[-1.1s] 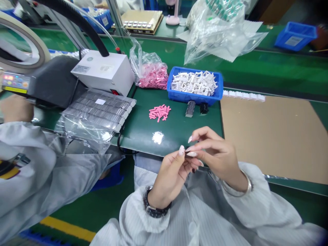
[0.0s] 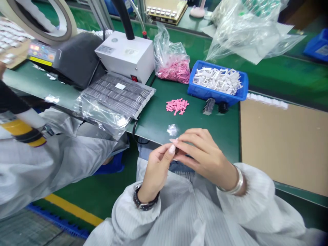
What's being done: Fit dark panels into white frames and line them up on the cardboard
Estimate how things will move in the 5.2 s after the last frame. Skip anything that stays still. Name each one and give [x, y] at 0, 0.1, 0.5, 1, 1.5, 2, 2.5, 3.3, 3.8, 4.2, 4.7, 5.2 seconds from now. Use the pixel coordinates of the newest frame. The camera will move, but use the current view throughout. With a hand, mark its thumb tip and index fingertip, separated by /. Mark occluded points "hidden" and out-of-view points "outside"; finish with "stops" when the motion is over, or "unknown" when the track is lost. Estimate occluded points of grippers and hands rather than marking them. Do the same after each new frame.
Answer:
dark square panel: [176, 150] [178, 151] [192, 157] [197, 157] [196, 152] [197, 149] [199, 150] [212, 163] [209, 163] [215, 167] stops
left hand: [175, 146]/[184, 144] [177, 147]/[184, 145] [180, 150]/[196, 154] [197, 160]/[203, 157] [202, 158]/[199, 153] [208, 158]/[204, 152] [210, 159]/[205, 151] [227, 182]/[219, 155] [201, 158]/[217, 172] [208, 161]/[228, 178] [208, 158]/[230, 175] [211, 161]/[233, 178]
right hand: [175, 156]/[173, 147] [178, 152]/[174, 148] [192, 170]/[194, 151] [201, 162]/[192, 150] [201, 153]/[196, 149] [200, 149]/[199, 143] [202, 149]/[203, 146] [210, 156]/[215, 159] [221, 157]/[228, 154] [223, 159]/[233, 155] [222, 159]/[232, 155] [223, 161]/[231, 156]

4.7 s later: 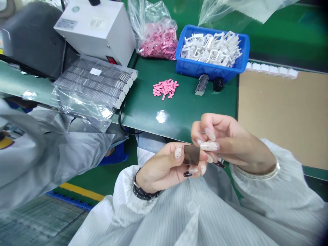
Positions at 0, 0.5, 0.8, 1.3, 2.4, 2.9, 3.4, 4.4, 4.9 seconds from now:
dark square panel: [192, 155] [192, 157] [192, 156] [194, 157] [195, 156] [196, 157] [196, 158] stops
left hand: [180, 147]/[210, 163] [182, 150]/[213, 166] [182, 149]/[211, 163] [181, 148]/[208, 167] [182, 144]/[210, 167] [185, 144]/[211, 169] [188, 146]/[211, 170] [187, 149]/[209, 173] [188, 150]/[207, 172]
right hand: [201, 146]/[214, 140] [202, 148]/[213, 141] [201, 148]/[213, 141] [204, 149]/[215, 141] [204, 147]/[216, 140] [207, 149]/[218, 142] [206, 152]/[217, 145] [206, 154]/[215, 148] [208, 155]/[215, 148]

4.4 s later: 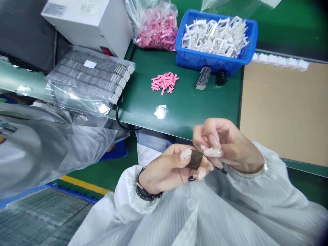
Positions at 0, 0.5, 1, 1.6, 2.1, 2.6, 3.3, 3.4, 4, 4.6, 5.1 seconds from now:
dark square panel: [195, 160] [195, 160] [195, 159] [195, 159] [195, 160] [195, 159] [197, 161] [197, 159] [191, 154] [165, 143] [135, 141]
left hand: [185, 147]/[208, 173] [186, 148]/[206, 172] [186, 149]/[208, 173] [188, 149]/[207, 174] [187, 150]/[204, 172] [191, 154]/[207, 168] [208, 186]/[206, 159] [209, 178]/[205, 158] [202, 168]/[198, 149] [154, 147]/[171, 139] [116, 147]/[147, 139]
right hand: [206, 153]/[215, 146] [208, 154]/[216, 146] [206, 154]/[217, 147] [208, 155]/[218, 149] [209, 156]/[216, 150] [204, 161]/[214, 149] [202, 163]/[199, 151] [201, 160]/[192, 138] [196, 164]/[191, 148] [191, 161]/[186, 170] [158, 110]/[158, 98]

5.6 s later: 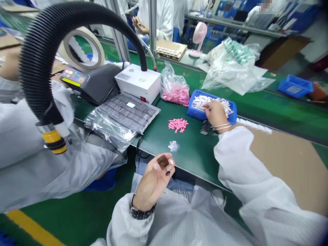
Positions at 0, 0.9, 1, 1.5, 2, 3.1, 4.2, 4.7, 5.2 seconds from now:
dark square panel: [163, 162] [69, 159] [72, 158] [142, 174] [141, 173] [130, 168] [62, 160] [49, 185] [84, 181]
white plastic frame: hidden hidden hidden hidden [217, 103] hidden [91, 148] [66, 158] [105, 167]
left hand: [155, 162]/[167, 157] [61, 159]/[74, 152] [66, 157]/[79, 153] [141, 175]/[147, 169] [140, 173]/[145, 166] [128, 167]/[133, 161] [80, 152]/[74, 153] [38, 184]/[51, 180] [73, 178]/[85, 175]
right hand: [205, 108]/[203, 106] [205, 108]/[206, 110] [206, 109]/[207, 110] [214, 107]/[210, 106] [219, 105]/[217, 104] unknown

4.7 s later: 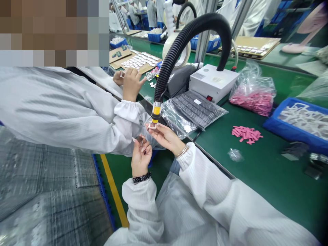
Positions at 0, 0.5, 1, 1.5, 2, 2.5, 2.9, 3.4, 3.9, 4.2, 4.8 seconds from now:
dark square panel: [139, 139] [161, 146] [219, 161] [254, 165] [259, 170] [251, 171] [252, 171] [253, 173] [258, 174] [255, 176] [254, 175]
white plastic frame: [152, 126] [180, 142] [228, 176] [240, 181] [226, 169] [228, 163] [235, 169] [240, 169] [247, 172] [251, 175] [254, 175]
left hand: [135, 136]/[141, 137] [154, 141]/[163, 141] [214, 154]/[224, 158] [224, 155]/[245, 160] [223, 156]/[236, 153] [222, 151]/[231, 147] [231, 166]/[244, 164] [237, 166]/[243, 161] [247, 172]/[251, 164] [252, 177]/[256, 165] [256, 176]/[258, 161]
right hand: [152, 126]/[152, 124] [178, 143]/[178, 133] [228, 177]/[231, 154] [252, 174]/[252, 163] [256, 176]/[258, 167] [249, 175]/[250, 169] [253, 174]/[247, 169] [253, 176]/[253, 173] [258, 177]/[254, 169] [256, 181]/[254, 179] [255, 177]/[251, 172]

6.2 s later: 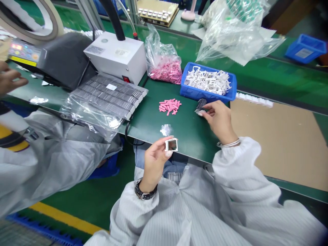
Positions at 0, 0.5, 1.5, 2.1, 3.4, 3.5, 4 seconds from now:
dark square panel: [172, 145] [183, 167] [182, 171] [188, 177] [188, 177] [187, 178] [184, 175]
white plastic frame: [172, 145] [183, 167] [182, 171] [188, 177] [188, 177] [187, 178] [183, 175]
dark square panel: [199, 111] [191, 153] [185, 151] [187, 154] [186, 153] [185, 153] [182, 150]
left hand: [171, 150]/[170, 139] [178, 170]/[190, 161] [175, 175]/[189, 163] [186, 185]/[192, 167] [185, 188]/[195, 168] [183, 186]/[194, 168] [180, 183]/[189, 165]
right hand: [202, 113]/[203, 110] [195, 153]/[190, 155] [190, 153]/[183, 147] [192, 152]/[191, 149] [187, 161]/[190, 150] [188, 162]/[190, 152] [186, 152]/[186, 155]

